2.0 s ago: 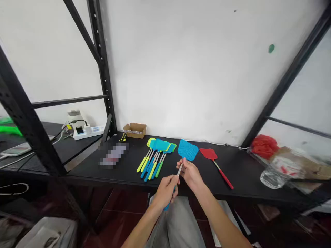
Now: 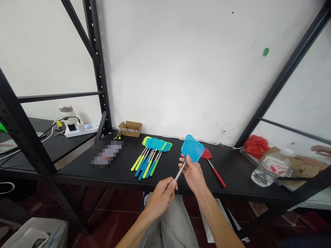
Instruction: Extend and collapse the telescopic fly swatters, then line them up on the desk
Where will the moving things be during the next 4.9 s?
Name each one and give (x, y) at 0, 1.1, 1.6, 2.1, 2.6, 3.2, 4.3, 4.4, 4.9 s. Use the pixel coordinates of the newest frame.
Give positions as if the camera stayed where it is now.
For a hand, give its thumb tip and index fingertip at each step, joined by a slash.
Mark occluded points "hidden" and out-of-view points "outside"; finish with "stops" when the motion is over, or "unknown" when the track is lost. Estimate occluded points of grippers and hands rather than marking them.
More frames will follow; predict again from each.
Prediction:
blue telescopic fly swatter: (180, 172) (181, 172) (179, 186) (180, 183) (189, 177) (175, 175) (181, 171) (185, 168) (180, 167)
left hand: (176, 180)/(176, 191) (172, 189)/(168, 200) (161, 207)/(160, 227) (183, 180)/(182, 190) (169, 200)/(165, 213) (138, 196)/(135, 205) (133, 205)/(127, 219) (148, 202)/(142, 216) (169, 201)/(168, 209)
right hand: (187, 155)/(184, 155) (196, 149)/(197, 149) (209, 144)/(209, 144) (189, 155)/(185, 158) (215, 144)/(215, 145) (216, 149)/(213, 149) (211, 146)/(208, 150) (200, 147)/(197, 153) (191, 145)/(185, 146)

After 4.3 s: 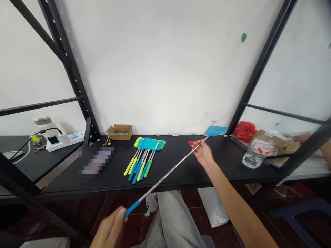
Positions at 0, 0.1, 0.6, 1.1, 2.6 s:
blue telescopic fly swatter: (173, 169) (176, 165) (169, 165) (170, 160) (195, 152)
green telescopic fly swatter: (152, 158) (152, 158) (152, 158) (152, 158) (172, 170)
left hand: (126, 212)/(123, 226) (142, 206)/(138, 220) (163, 201)/(165, 208) unknown
right hand: (202, 139)/(199, 143) (191, 141)/(188, 147) (180, 141)/(175, 143) (171, 158)/(165, 157) (172, 154)/(170, 156)

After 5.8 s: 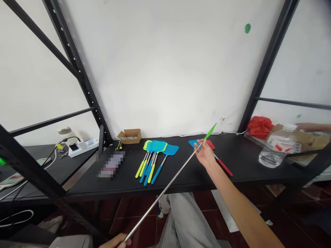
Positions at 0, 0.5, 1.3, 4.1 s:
green telescopic fly swatter: (165, 190) (176, 186) (167, 184) (197, 156)
blue telescopic fly swatter: (163, 163) (163, 163) (163, 163) (173, 166)
right hand: (203, 139)/(202, 141) (203, 140)/(200, 143) (169, 182)/(164, 186) (168, 156)/(172, 160)

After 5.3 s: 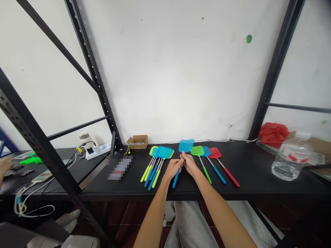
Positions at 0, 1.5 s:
blue telescopic fly swatter: (181, 164) (180, 176)
left hand: (183, 159)/(182, 168) (185, 170)/(180, 182)

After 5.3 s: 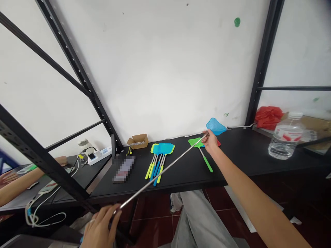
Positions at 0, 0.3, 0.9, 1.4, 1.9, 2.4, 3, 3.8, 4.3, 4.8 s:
blue telescopic fly swatter: (158, 176) (168, 158) (176, 151) (175, 157) (175, 158) (178, 160) (180, 159) (198, 149) (192, 155) (189, 157)
left hand: (120, 216)/(122, 209) (151, 185)/(151, 181) (140, 158)/(142, 166) (134, 162)/(135, 171) (150, 159)/(151, 169) (168, 159)/(169, 168) (161, 158)/(165, 170) (171, 163)/(171, 170) (163, 174)/(160, 174) (166, 172)/(165, 177)
right hand: (209, 126)/(204, 133) (219, 129)/(214, 135) (229, 135)/(224, 139) (236, 138)/(230, 142) (219, 140)/(210, 145) (196, 147)/(187, 152) (194, 151)/(187, 150) (191, 150)/(191, 154) (192, 153)/(195, 155) (175, 153)/(176, 158)

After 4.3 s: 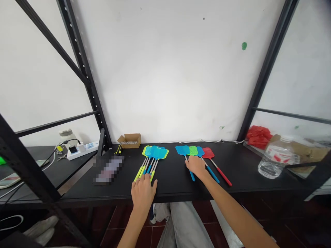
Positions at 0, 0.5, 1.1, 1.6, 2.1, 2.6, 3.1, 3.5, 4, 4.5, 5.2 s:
yellow telescopic fly swatter: (156, 166) (162, 170) (167, 180) (175, 183) (162, 191) (173, 186) (165, 188) (169, 182) (167, 178) (169, 175) (161, 170)
left hand: (154, 180)/(151, 179) (159, 178)/(156, 184) (169, 178)/(172, 189) (175, 187)/(168, 200) (168, 181)/(170, 188) (172, 188)/(169, 204) (169, 186)/(170, 192) (166, 187)/(161, 200) (157, 187)/(151, 200) (143, 193)/(138, 201) (147, 172)/(149, 180)
right hand: (187, 161)/(189, 163) (170, 159)/(170, 164) (170, 160)/(168, 169) (191, 140)/(191, 148) (169, 166)/(166, 175) (188, 144)/(189, 151) (182, 155)/(180, 160) (192, 150)/(192, 154) (202, 144)/(203, 148) (216, 146)/(214, 148) (211, 152)/(212, 152)

